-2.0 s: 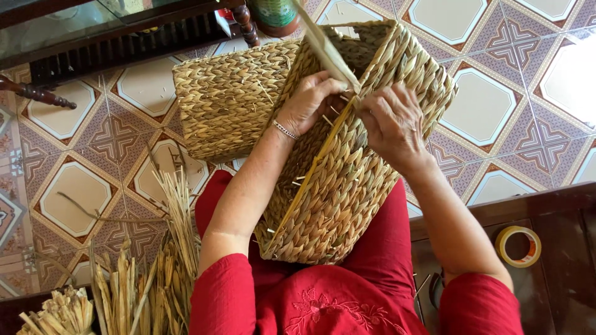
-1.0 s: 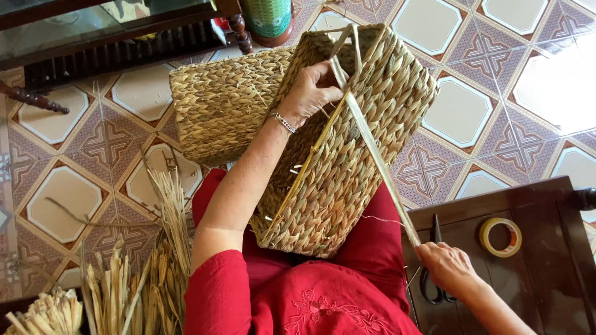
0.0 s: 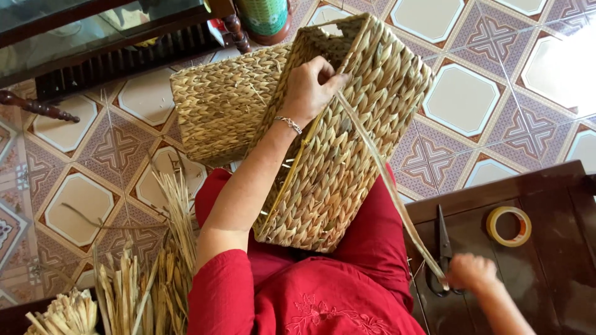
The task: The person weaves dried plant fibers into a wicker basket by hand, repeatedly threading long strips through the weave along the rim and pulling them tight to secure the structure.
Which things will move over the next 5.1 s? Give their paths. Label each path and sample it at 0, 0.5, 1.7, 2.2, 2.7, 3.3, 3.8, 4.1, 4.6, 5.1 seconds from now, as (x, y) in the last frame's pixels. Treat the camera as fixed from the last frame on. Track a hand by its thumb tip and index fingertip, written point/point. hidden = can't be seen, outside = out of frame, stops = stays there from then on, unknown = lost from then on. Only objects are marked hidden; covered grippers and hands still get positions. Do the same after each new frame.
long dried fiber strip: (389, 186) (381, 182) (331, 168) (160, 60) (183, 85) (184, 75) (217, 62) (181, 68) (179, 77) (268, 42)
left hand: (346, 77)/(334, 81) (338, 82)/(330, 84) (308, 72)/(311, 89) (145, 51)/(146, 50) (75, 80)/(47, 68) (118, 84)/(144, 91) (313, 90)/(313, 87) (322, 91)/(322, 81) (327, 95)/(330, 87) (328, 94)/(328, 84)
right hand: (448, 276)/(459, 267) (359, 141)/(359, 143) (336, 88)/(338, 75) (340, 97)/(338, 61) (346, 99)/(338, 56) (344, 97)/(338, 58) (351, 100)/(340, 58) (348, 101)/(339, 58) (347, 101)/(339, 59) (345, 94)/(349, 59)

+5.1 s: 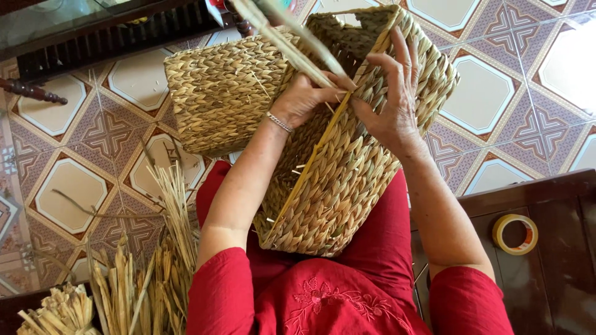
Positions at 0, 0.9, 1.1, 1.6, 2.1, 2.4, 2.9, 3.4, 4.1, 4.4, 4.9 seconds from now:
long dried fiber strip: (279, 33) (329, 64) (358, 118) (398, 189) (396, 203) (382, 193) (382, 177) (367, 194) (172, 71) (182, 72) (174, 89)
left hand: (342, 94)/(343, 82) (340, 95)/(343, 81) (341, 98)/(343, 86) (346, 98)/(343, 86) (356, 87)/(348, 88) (347, 84)/(342, 87) (349, 94)/(347, 93) (344, 91)/(334, 100) (155, 61)/(158, 63) (82, 65)/(49, 62) (27, 82)/(13, 92)
right hand: (361, 95)/(370, 58) (392, 157)/(393, 163) (418, 218)/(412, 210) (454, 297)/(454, 298) (412, 187)/(412, 176) (357, 156)/(357, 154) (373, 162)/(375, 176) (363, 139)/(357, 145) (353, 104)/(353, 87) (358, 108)/(352, 88) (379, 100)/(356, 87)

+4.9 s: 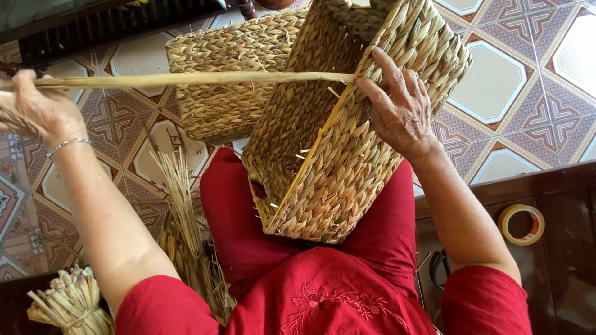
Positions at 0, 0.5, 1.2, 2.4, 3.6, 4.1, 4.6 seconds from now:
rectangular woven basket with yellow rim: (346, 114) (345, 117) (349, 116) (351, 122) (356, 133) (353, 128) (359, 126)
long dried fiber strip: (177, 79) (188, 21) (255, 19) (221, 63) (403, 205) (385, 184) (373, 184)
left hand: (28, 72)/(15, 82) (287, 68)/(281, 68) (347, 82)/(346, 69) (345, 92)/(351, 64) (359, 91)/(351, 93) (355, 80)/(343, 89) (348, 109)/(349, 79)
right hand: (386, 92)/(362, 79) (388, 99)/(359, 84) (382, 100)/(364, 87) (379, 110)/(380, 112) (453, 269)/(461, 266) (376, 168)/(376, 172) (372, 192)/(371, 199)

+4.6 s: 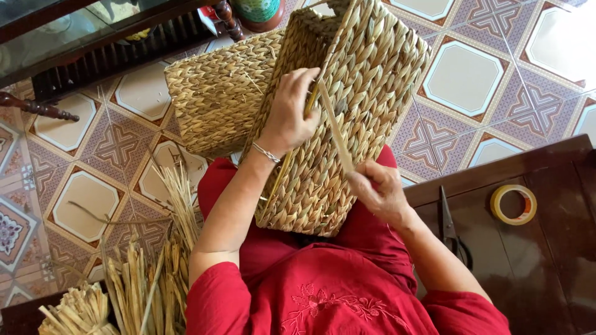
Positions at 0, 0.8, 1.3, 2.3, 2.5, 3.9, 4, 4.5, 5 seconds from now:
rectangular woven basket with yellow rim: (330, 115) (324, 113) (318, 112) (320, 111) (317, 111) (323, 112) stops
long dried fiber strip: (348, 167) (267, 141) (144, 55) (162, 94) (158, 92) (246, 42) (245, 43) (247, 38) (329, 105)
left hand: (318, 100)/(315, 72) (254, 66)/(271, 76) (112, 46)/(110, 42) (79, 95)/(59, 94) (63, 90)/(76, 101) (309, 81)/(305, 74) (308, 83)/(304, 75) (311, 79)/(310, 70) (311, 92)/(315, 80)
right hand: (348, 175)/(349, 182) (315, 74)/(318, 75) (318, 83)/(312, 79) (319, 79)/(313, 83) (320, 78)/(313, 80) (327, 91)/(329, 86) (325, 92)/(327, 86) (324, 95)/(326, 94) (402, 179)/(408, 179)

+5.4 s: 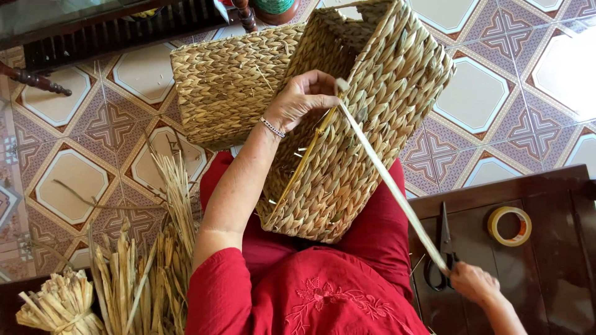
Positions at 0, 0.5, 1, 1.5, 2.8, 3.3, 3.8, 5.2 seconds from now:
long dried fiber strip: (389, 182) (394, 185) (363, 170) (342, 186) (196, 91) (198, 95) (327, 136) (303, 109)
left hand: (335, 101)/(336, 87) (341, 99)/(337, 101) (335, 97)/(334, 97) (328, 90)/(319, 102) (110, 85)/(76, 78) (109, 87)/(136, 97) (328, 106)/(328, 98) (329, 103)/(329, 93)
right hand: (448, 268)/(456, 272) (409, 187)/(408, 171) (360, 173)/(364, 183) (348, 124)/(346, 122) (339, 109)/(353, 104) (344, 107)/(355, 106) stops

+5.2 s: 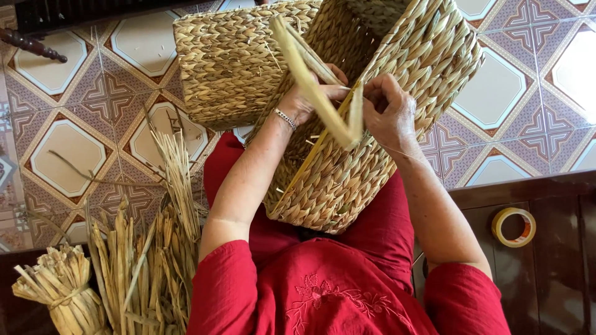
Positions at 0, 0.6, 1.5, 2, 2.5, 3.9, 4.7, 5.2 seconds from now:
long dried fiber strip: (315, 95) (303, 109) (404, 175) (401, 176) (404, 168) (232, 35) (212, 64) (310, 85)
left hand: (343, 91)/(343, 79) (343, 89)/(342, 83) (346, 93)/(353, 81) (356, 99)/(351, 92) (348, 97)/(345, 96) (174, 7)/(171, 5) (94, 28)/(85, 28) (302, 75)/(304, 71)
right hand: (362, 97)/(368, 95) (364, 98)/(366, 98) (465, 248)/(472, 253) (421, 180)/(424, 165) (387, 141)/(394, 156) (360, 94)/(366, 67) (357, 116)/(353, 100) (365, 113)/(361, 105)

